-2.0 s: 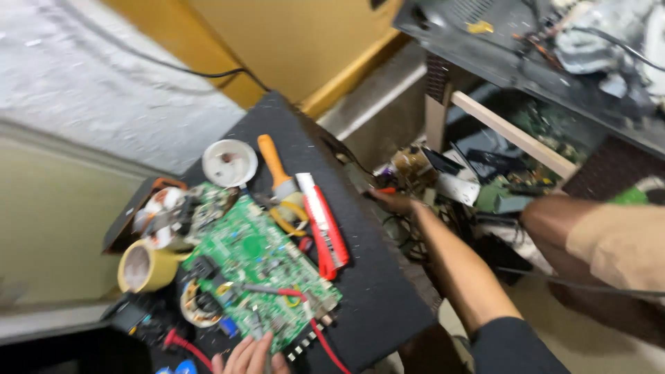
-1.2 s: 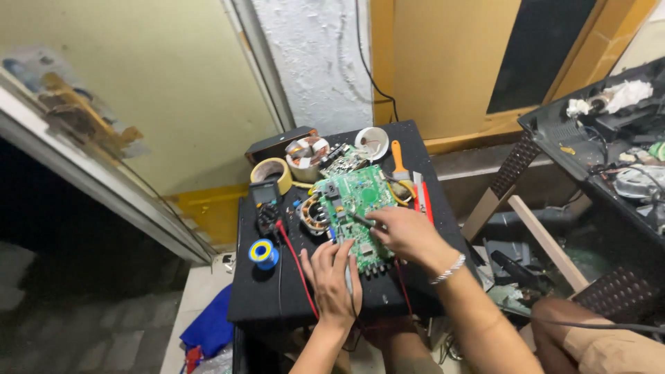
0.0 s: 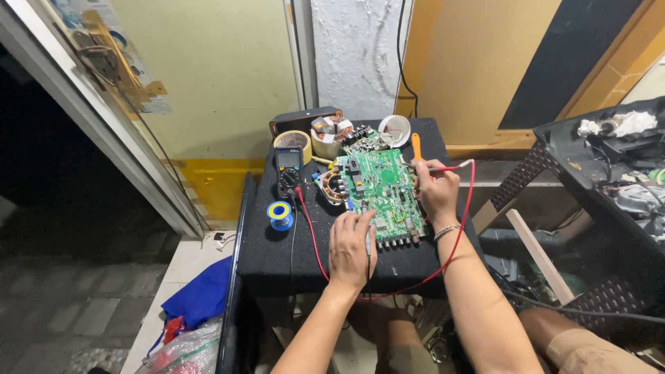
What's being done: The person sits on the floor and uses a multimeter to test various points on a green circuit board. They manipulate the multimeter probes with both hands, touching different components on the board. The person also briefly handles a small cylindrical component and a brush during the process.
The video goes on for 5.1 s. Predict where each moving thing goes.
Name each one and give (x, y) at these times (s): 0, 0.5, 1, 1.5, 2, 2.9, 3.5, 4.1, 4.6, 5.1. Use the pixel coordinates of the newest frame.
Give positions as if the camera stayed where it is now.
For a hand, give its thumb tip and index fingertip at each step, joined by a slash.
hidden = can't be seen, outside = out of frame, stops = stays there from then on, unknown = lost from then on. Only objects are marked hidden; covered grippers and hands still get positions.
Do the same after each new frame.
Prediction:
multimeter probe with red grip and red lead: (439, 169) (428, 169) (427, 166) (417, 165) (422, 171) (437, 178) (427, 177) (430, 176) (426, 178) (435, 180)
gray multimeter probe with black lead: (368, 243) (370, 242) (353, 234) (327, 215) (343, 195) (347, 178) (341, 181) (340, 181) (341, 181) (346, 181)
left hand: (371, 227)/(372, 215) (373, 228)/(374, 214) (360, 220)/(364, 206) (337, 210)/(333, 197) (358, 190)/(356, 184) (361, 172)/(358, 170) (359, 169)/(354, 172) (358, 171)/(354, 172) (356, 170)/(349, 172) (360, 172)/(358, 169)
right hand: (413, 162)/(410, 172) (409, 167)/(408, 172) (409, 167)/(410, 174) (399, 170)/(403, 178) (406, 170)/(403, 174) (414, 171)/(411, 177) (419, 168)/(414, 176) (422, 166)/(414, 173) (419, 168)/(413, 176) (413, 171)/(409, 173)

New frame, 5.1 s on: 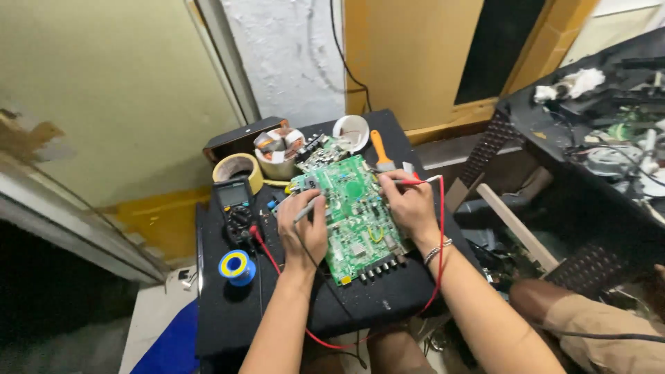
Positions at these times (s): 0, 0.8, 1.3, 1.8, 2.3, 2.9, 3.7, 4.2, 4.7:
multimeter probe with red grip and red lead: (405, 182) (406, 181) (407, 182) (386, 205) (385, 204) (387, 204) (385, 203) (383, 206) (378, 208)
right hand: (381, 178)/(377, 182) (383, 179)/(379, 187) (382, 179)/(379, 183) (361, 202)/(360, 206) (361, 201)/(358, 204) (364, 200)/(358, 203) (362, 199)/(356, 201) (357, 201)/(353, 200) (354, 206)/(349, 201)

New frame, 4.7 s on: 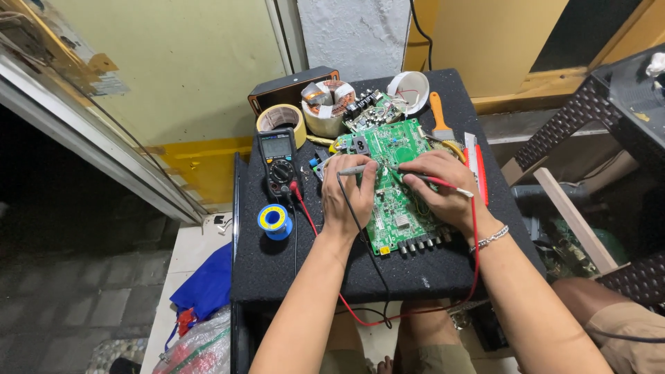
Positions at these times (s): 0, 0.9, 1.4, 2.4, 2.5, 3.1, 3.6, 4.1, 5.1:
multimeter probe with red grip and red lead: (432, 180) (432, 178) (433, 179) (431, 178) (433, 177) (424, 198) (421, 263) stops
gray multimeter probe with black lead: (354, 169) (354, 170) (350, 170) (353, 169) (352, 169) (347, 170) (339, 174) (343, 170) (344, 168)
paintbrush with orange handle: (439, 121) (439, 121) (439, 121) (439, 121) (439, 121) (441, 115) (442, 112) (446, 103) (428, 122)
left hand: (373, 162)/(369, 168) (372, 162)/(369, 170) (366, 160)/(366, 163) (370, 159)/(367, 162) (369, 159)/(366, 162) stops
right hand: (405, 175)/(400, 168) (407, 173)/(400, 167) (406, 175)/(401, 170) (406, 172)/(399, 167) (407, 172)/(401, 167) (409, 196)/(401, 175) (429, 131)/(447, 123) (413, 112)/(419, 101) (398, 122)/(401, 137)

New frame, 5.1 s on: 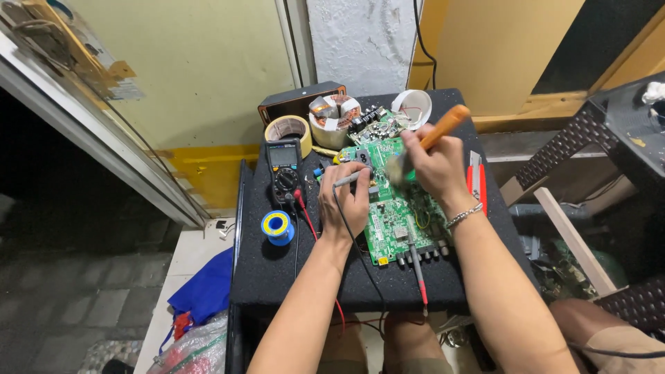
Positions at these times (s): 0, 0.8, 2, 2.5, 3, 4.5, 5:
multimeter probe with red grip and red lead: (419, 272) (419, 272) (419, 272) (419, 272) (436, 282) (446, 190) (448, 186)
gray multimeter probe with black lead: (348, 179) (351, 181) (344, 183) (348, 184) (351, 190) (366, 193) (367, 198)
paintbrush with orange handle: (430, 138) (462, 126) (433, 128) (437, 138) (441, 148) stops
left hand: (366, 169)/(365, 170) (371, 172)/(369, 174) (359, 171)/(360, 168) (360, 169)/(357, 160) (365, 175)/(365, 167) (394, 192)/(387, 191) (396, 191)/(383, 191)
right hand: (402, 137)/(404, 151) (445, 140)/(479, 113) (433, 130)/(431, 121) (427, 136)/(420, 130) (430, 246)/(436, 216) (429, 175)/(437, 189) (425, 180)/(430, 191)

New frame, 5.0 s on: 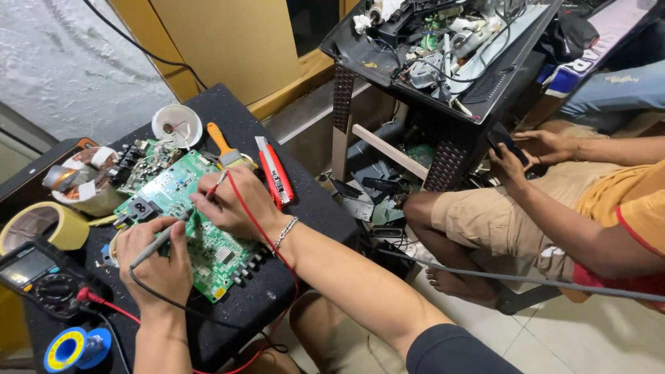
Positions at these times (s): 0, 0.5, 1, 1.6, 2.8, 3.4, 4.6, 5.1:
multimeter probe with red grip and red lead: (212, 190) (211, 189) (205, 193) (226, 174) (216, 203) (229, 241) (230, 230) (243, 203)
gray multimeter probe with black lead: (154, 245) (150, 245) (150, 244) (145, 239) (144, 230) (146, 227) (151, 231) (155, 230)
left hand: (180, 220)/(172, 226) (178, 220)/(173, 225) (180, 219)/(174, 223) (164, 219)/(160, 217) (168, 214)/(168, 217) (170, 214)/(168, 218) (172, 216)/(171, 218) (176, 217)/(172, 219)
right hand: (192, 196)/(210, 201) (194, 193)/(212, 197) (189, 193)/(210, 201) (200, 182)/(204, 184) (192, 210)/(192, 212) (209, 237)/(196, 225) (208, 221)/(205, 215) (222, 199)/(217, 189)

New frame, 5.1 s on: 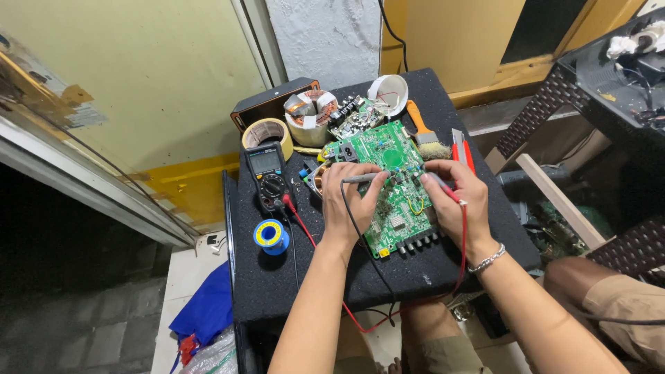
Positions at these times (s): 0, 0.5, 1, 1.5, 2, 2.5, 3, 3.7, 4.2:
multimeter probe with red grip and red lead: (445, 188) (447, 179) (449, 177) (456, 175) (452, 174) (450, 173) (449, 176) (446, 179) (449, 183)
gray multimeter probe with black lead: (362, 178) (367, 180) (368, 182) (368, 182) (367, 182) (367, 182) (367, 181) (363, 183) (348, 191)
left hand: (384, 174)/(377, 175) (389, 173)/(382, 171) (390, 175)/(383, 172) (390, 174)/(382, 171) (390, 173)/(383, 171) (392, 175)/(384, 171) (392, 176)/(383, 172) (385, 173)/(379, 167) (359, 170)/(354, 156)
right hand: (425, 176)/(425, 166) (426, 172)/(421, 166) (428, 168)/(421, 164) (436, 166)/(430, 163) (430, 165)/(424, 159) (431, 165)/(425, 160) (428, 166)/(423, 162) (424, 170)/(418, 166) (428, 173)/(425, 162)

